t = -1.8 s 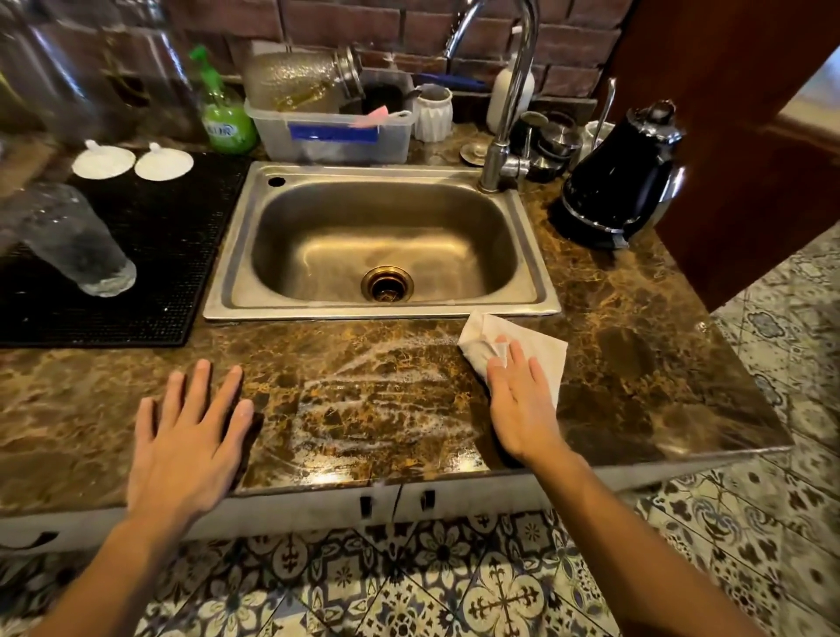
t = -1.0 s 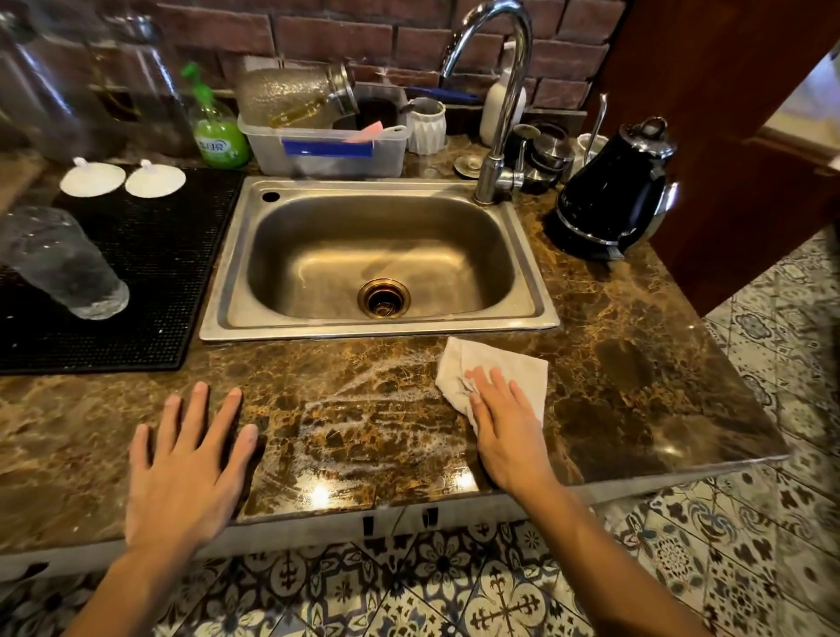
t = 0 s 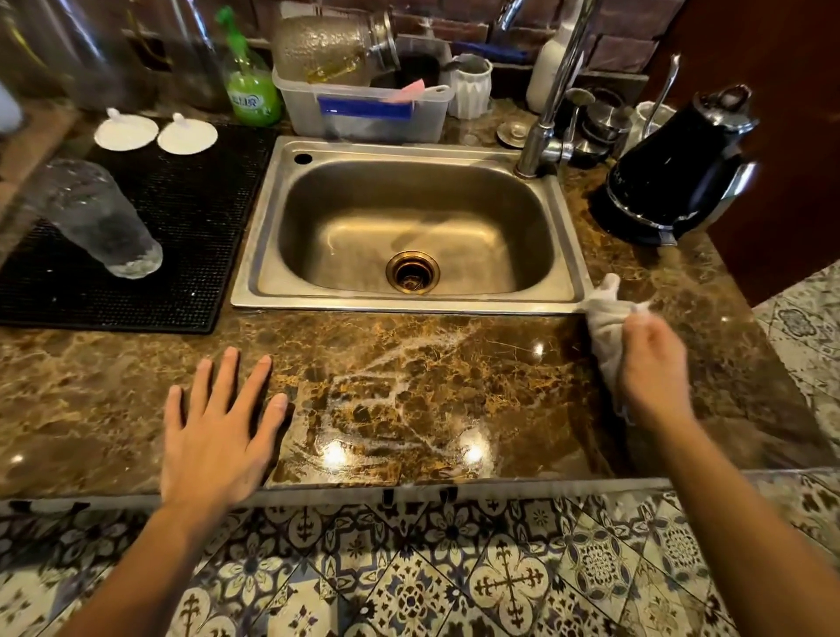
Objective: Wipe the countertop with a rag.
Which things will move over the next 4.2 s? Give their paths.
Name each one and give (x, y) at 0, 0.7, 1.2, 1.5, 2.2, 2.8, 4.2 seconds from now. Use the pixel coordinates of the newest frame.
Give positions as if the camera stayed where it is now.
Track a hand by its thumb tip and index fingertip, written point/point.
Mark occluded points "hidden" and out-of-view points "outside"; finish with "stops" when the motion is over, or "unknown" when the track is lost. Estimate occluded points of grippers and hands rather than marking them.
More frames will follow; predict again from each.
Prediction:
white rag: (612, 339) (413, 441) (614, 364) (536, 317) (363, 387) (530, 293) (468, 344)
left hand: (274, 399)/(259, 358) (269, 398)/(258, 357) (271, 396)/(261, 353) (272, 395)/(260, 352) (269, 396)/(257, 354) (268, 394)/(258, 351) (239, 399)/(240, 365)
right hand: (633, 314)/(606, 325) (438, 422)/(412, 414) (652, 340)/(621, 345) (548, 322)/(531, 337) (379, 388)/(367, 409) (548, 258)/(518, 254) (505, 295)/(475, 292)

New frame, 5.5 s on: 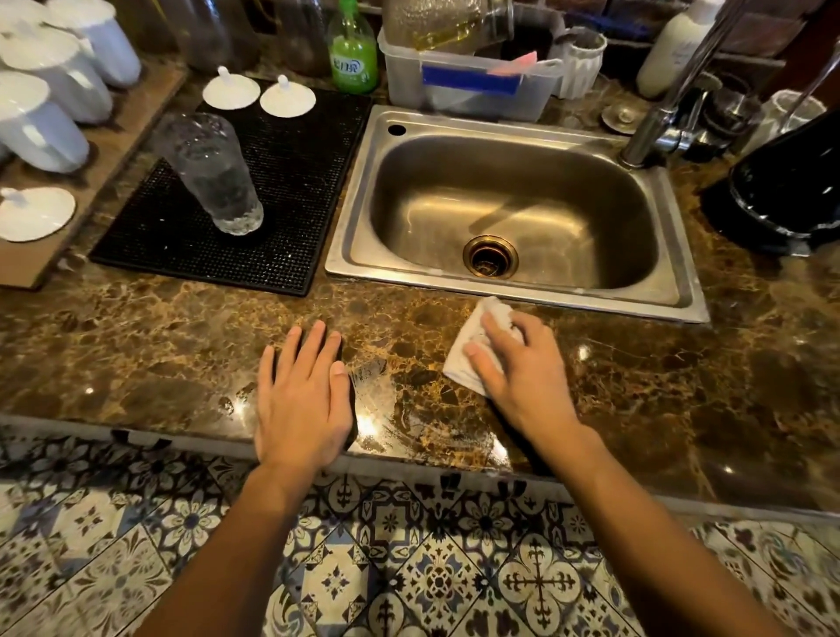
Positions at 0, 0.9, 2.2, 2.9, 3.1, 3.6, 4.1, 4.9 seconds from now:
white rag: (478, 345) (610, 424) outside hidden hidden outside outside outside
left hand: (339, 363)/(332, 332) (309, 379)/(312, 347) (347, 482)/(405, 508) unknown
right hand: (475, 349)/(487, 317) (629, 421)/(634, 415) (679, 558)/(472, 396) outside unknown

